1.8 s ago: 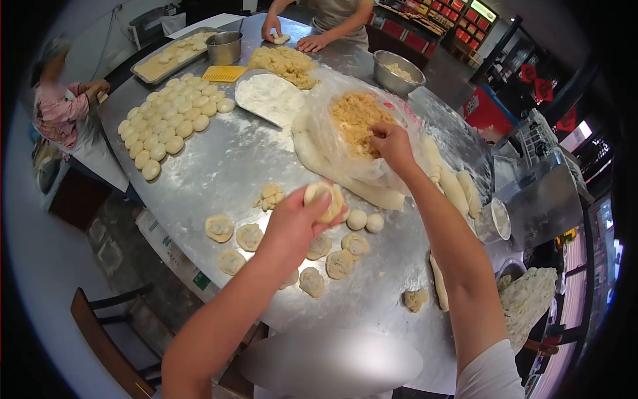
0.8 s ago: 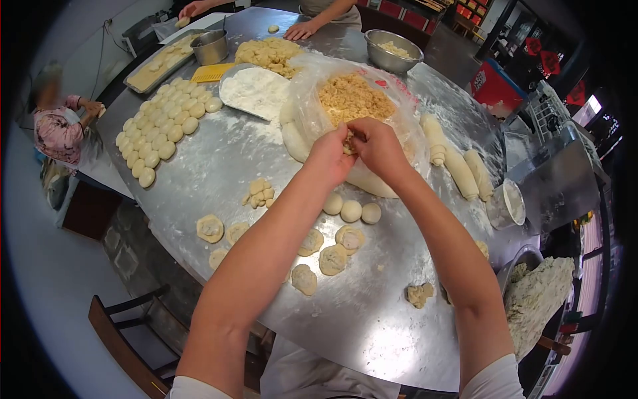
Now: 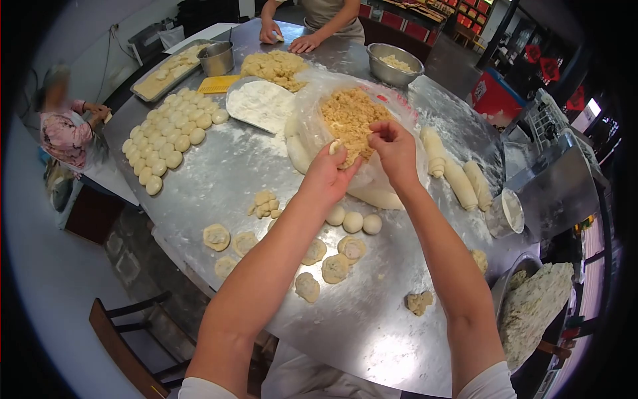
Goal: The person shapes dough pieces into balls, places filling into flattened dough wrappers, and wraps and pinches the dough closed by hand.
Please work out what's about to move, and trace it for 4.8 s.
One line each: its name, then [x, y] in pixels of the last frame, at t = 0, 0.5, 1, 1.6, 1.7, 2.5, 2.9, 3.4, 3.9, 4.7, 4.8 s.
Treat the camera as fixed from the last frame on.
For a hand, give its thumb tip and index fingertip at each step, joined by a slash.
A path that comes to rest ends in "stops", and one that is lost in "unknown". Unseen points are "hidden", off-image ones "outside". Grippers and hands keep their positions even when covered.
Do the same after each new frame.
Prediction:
filled dough piece: [340, 153] [347, 158] [342, 132] [369, 185] [377, 230] [394, 331] [393, 354] [398, 345] [395, 351] [388, 359] [389, 356]
left hand: [344, 146]/[342, 135] [351, 154]/[354, 142] [345, 126]/[344, 120] [373, 186]/[377, 182] [379, 229]/[385, 224] [401, 330]/[401, 324] [390, 344]/[396, 340] [403, 344]/[401, 342] [383, 346]/[401, 341] [372, 348]/[391, 351] [377, 347]/[392, 349]
right hand: [372, 139]/[370, 128] [355, 147]/[354, 141] [379, 133]/[379, 125] [357, 207]/[364, 167] [363, 245]/[371, 209] [383, 343]/[391, 318] [390, 363]/[402, 321] [384, 350]/[394, 325] [398, 342]/[390, 325] [396, 355]/[385, 343] [386, 355]/[376, 345]

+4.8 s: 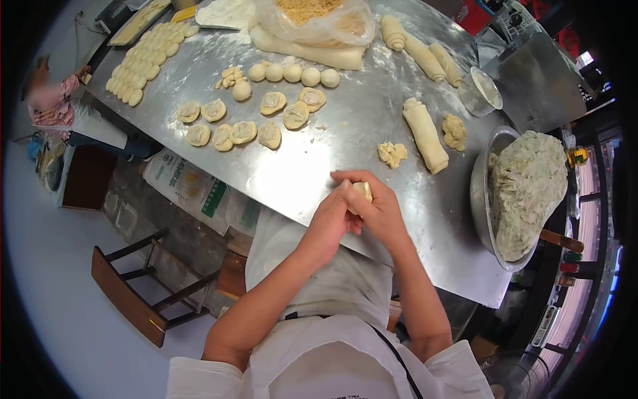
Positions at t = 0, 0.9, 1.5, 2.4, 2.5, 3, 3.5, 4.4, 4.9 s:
filled dough piece: [360, 195] [345, 202] [346, 194] [346, 183] [346, 182] [364, 166] [295, 114] [338, 190] [361, 210]
left hand: [344, 183]/[365, 194] [326, 188]/[353, 201] [346, 177]/[367, 173] [304, 174]/[313, 167] [303, 176]/[313, 167] [300, 179]/[307, 166] [296, 177]/[299, 163] [337, 184]/[348, 175] [358, 189]/[372, 194]
right hand: [352, 185]/[341, 178] [352, 183]/[333, 182] [353, 202]/[352, 170] [334, 193]/[352, 165] [335, 192]/[350, 167] [355, 175]/[366, 153] [288, 126]/[300, 97] [367, 190]/[360, 190] [365, 213]/[367, 194]

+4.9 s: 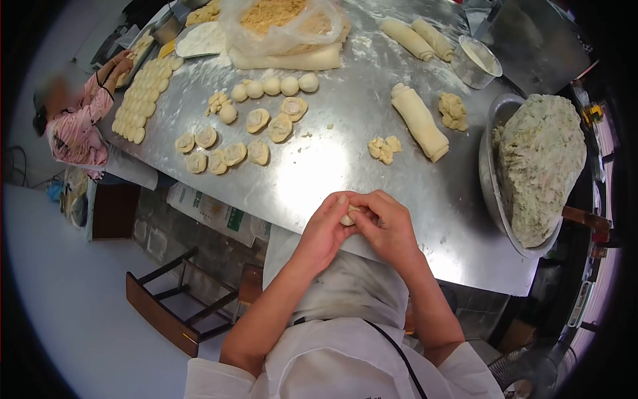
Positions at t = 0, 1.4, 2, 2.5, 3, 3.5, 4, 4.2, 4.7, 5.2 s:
filled dough piece: [349, 214] [345, 210] [338, 220] [330, 204] [323, 188] [324, 188] [324, 188] [324, 188] [324, 188] [304, 151]
left hand: [342, 194]/[359, 197] [325, 194]/[347, 182] [320, 195]/[347, 192] [339, 194]/[335, 169] [281, 189]/[286, 181] stops
right hand: [352, 218]/[351, 198] [328, 209]/[331, 184] [329, 208]/[323, 202] [363, 190]/[360, 178] [325, 196]/[330, 170] [332, 192]/[331, 186] [286, 9]/[286, 5] [273, 3]/outside [308, 189]/[300, 150] [285, 162]/[291, 134]

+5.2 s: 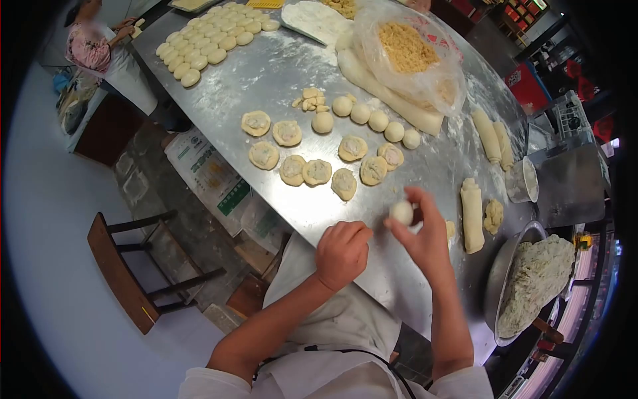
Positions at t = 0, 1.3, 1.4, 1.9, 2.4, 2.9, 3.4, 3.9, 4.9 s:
filled dough piece: [402, 213] [347, 123] stops
filled dough piece: [352, 149] [363, 170] [354, 179] [332, 164] [376, 74] [395, 61] [398, 69] stops
left hand: [361, 240]/[370, 233] [332, 169]/[344, 161] [342, 153]/[365, 155] [338, 147]/[347, 144] [384, 60]/[384, 65] [388, 38]/[401, 43] [393, 52]/[400, 55] [398, 55]/[399, 51] [400, 59]/[398, 55]
right hand: [390, 221]/[406, 197] [361, 168]/[373, 154] [348, 178]/[356, 160] [407, 60]/[414, 52] [416, 56]/[418, 51] [411, 47]/[413, 43] [410, 62]/[408, 58] [415, 58]/[413, 54] [424, 53]/[424, 51]

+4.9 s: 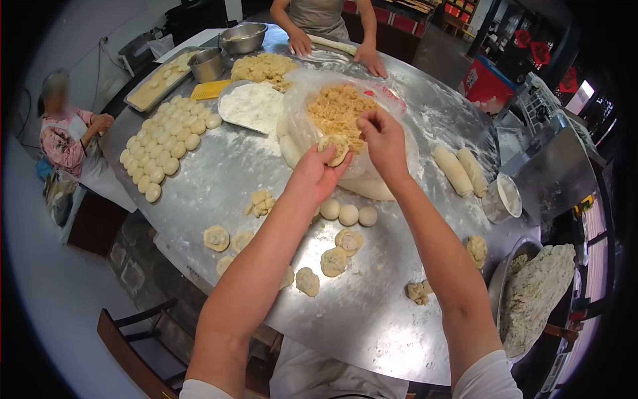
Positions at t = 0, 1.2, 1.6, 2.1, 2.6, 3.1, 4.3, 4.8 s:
filled dough piece: [334, 151] [357, 326] [372, 332] [377, 344] hidden hidden [376, 346] [378, 347]
left hand: [333, 143]/[333, 134] [359, 324]/[370, 322] [381, 335]/[386, 332] [370, 351]/[381, 346] [371, 350]/[375, 353] [359, 348]/[372, 340] [360, 352]/[381, 348] [357, 352]/[381, 355]
right hand: [357, 126]/[357, 122] [354, 348]/[357, 310] [371, 353]/[374, 333] [364, 372]/[380, 327] [361, 357]/[360, 329] [366, 346]/[354, 326] [384, 347]/[364, 347] [375, 362]/[365, 333]

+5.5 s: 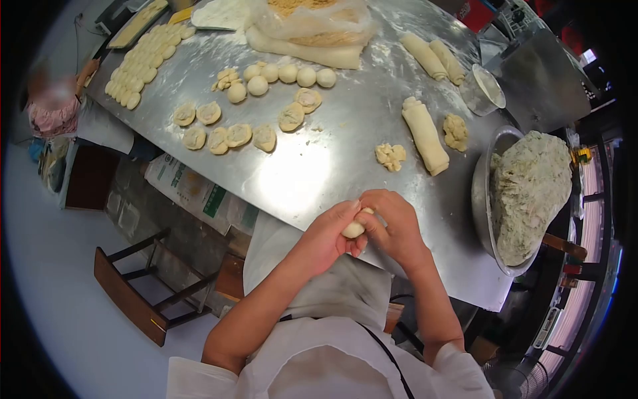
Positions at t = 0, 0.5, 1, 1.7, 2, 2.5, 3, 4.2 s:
filled dough piece: [354, 227] [347, 207] [345, 192] [326, 132] [278, 86] stops
cigarette with yellow filter: [158, 324] [158, 324] [158, 324] [158, 324] [158, 324] [158, 324] [158, 324] [133, 268]
small dough scrap: [368, 211] [416, 169] [410, 155] [410, 155] [410, 155] hidden hidden hidden
left hand: [350, 200]/[369, 213] [349, 190]/[365, 196] [343, 199]/[347, 174] [289, 182]/[295, 168] [287, 183]/[292, 168] [291, 189]/[285, 176] [154, 308]/[155, 311] [134, 273]/[128, 269]
right hand: [359, 216]/[365, 211] [411, 171]/[417, 165] [378, 201]/[380, 188] [307, 138]/[323, 110] [271, 92]/[272, 73] [321, 159]/[321, 149] [317, 155]/[315, 148] [300, 161]/[299, 158]

